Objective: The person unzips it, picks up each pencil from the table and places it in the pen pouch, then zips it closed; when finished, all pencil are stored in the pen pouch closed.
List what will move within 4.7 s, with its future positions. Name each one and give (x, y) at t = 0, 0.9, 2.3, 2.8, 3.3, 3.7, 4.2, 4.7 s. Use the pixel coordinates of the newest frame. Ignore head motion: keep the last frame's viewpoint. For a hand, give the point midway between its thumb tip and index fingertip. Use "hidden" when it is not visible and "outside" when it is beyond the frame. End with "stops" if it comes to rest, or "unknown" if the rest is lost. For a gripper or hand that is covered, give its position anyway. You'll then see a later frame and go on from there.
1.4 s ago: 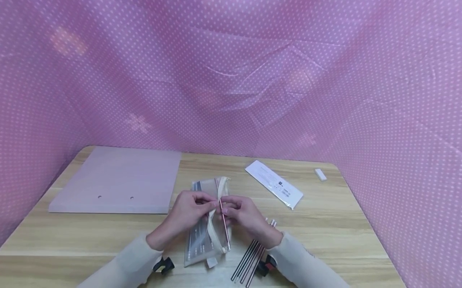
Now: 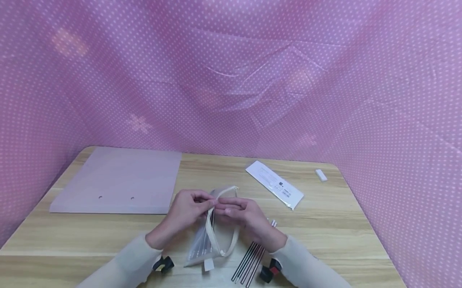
black striped pencil: (247, 252) (247, 252) (248, 247) (250, 246) (255, 217) (248, 216) (238, 223) (224, 221)
right hand: (218, 206) (251, 226) (255, 236) (252, 233) (252, 218) (246, 220) (233, 222) (219, 219)

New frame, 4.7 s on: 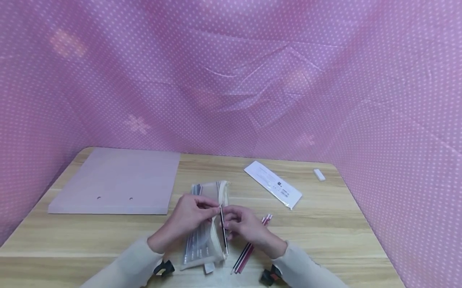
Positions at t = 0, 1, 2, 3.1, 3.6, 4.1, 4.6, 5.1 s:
black striped pencil: (249, 246) (249, 246) (249, 246) (249, 246) (251, 240) (250, 233) (246, 217) (242, 218)
right hand: (218, 219) (214, 215) (235, 204) (254, 233) (257, 231) (255, 227) (251, 224) (245, 224)

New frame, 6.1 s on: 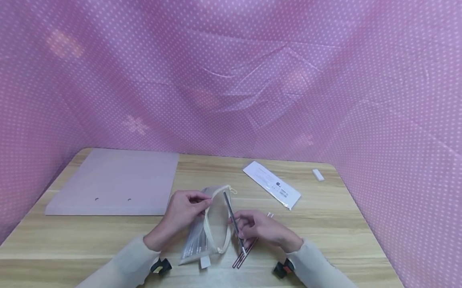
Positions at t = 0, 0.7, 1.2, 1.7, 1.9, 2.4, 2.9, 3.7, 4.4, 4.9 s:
black striped pencil: (235, 224) (221, 219) (218, 220) (216, 218) (212, 221) hidden hidden hidden hidden hidden
right hand: (230, 229) (215, 227) (213, 225) (213, 225) (213, 222) (212, 223) (232, 207) (255, 226) (258, 232) (258, 231)

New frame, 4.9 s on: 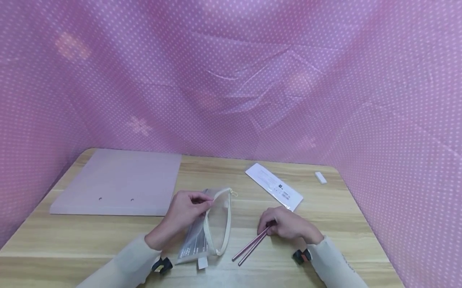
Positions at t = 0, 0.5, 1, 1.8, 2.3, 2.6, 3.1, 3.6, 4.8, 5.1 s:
red striped pencil: (254, 241) (252, 224) (245, 220) (228, 225) (219, 219) (218, 217) (212, 216) (209, 219) hidden hidden
right hand: (260, 233) (258, 223) (249, 223) (223, 221) (215, 218) (213, 220) (209, 221) (209, 221) (253, 206) (262, 223)

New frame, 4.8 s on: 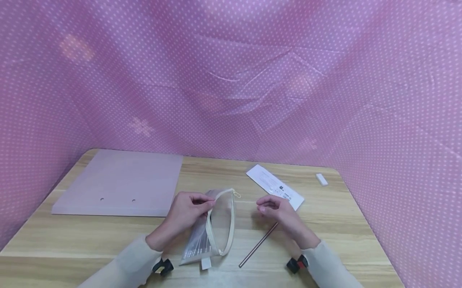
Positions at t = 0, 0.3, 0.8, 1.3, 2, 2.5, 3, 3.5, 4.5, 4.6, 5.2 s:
red striped pencil: (260, 242) (260, 242) (264, 249) (260, 243) (257, 219) (242, 225) (226, 222) (217, 220) hidden hidden hidden
right hand: (254, 207) (263, 224) (270, 234) (269, 236) (260, 226) (238, 225) (222, 220) (215, 221) (234, 194) stops

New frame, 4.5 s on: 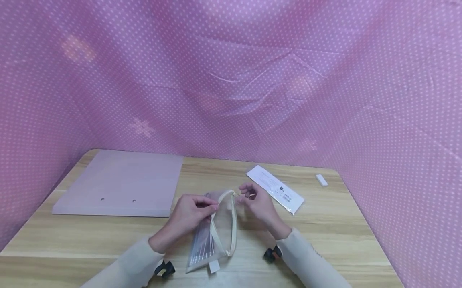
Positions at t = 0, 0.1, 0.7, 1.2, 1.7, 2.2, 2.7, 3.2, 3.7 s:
clear mesh zipper pen pouch: (214, 232) (214, 232) (214, 235) (212, 238) (214, 235) (211, 226) (206, 223) (215, 216) (221, 240)
left hand: (215, 206) (215, 206) (219, 200) (225, 192) (220, 188) (209, 178) (206, 176) (201, 171) (187, 210)
right hand: (234, 194) (235, 192) (233, 191) (230, 191) (225, 197) (226, 225) (231, 246) (240, 231) (254, 219)

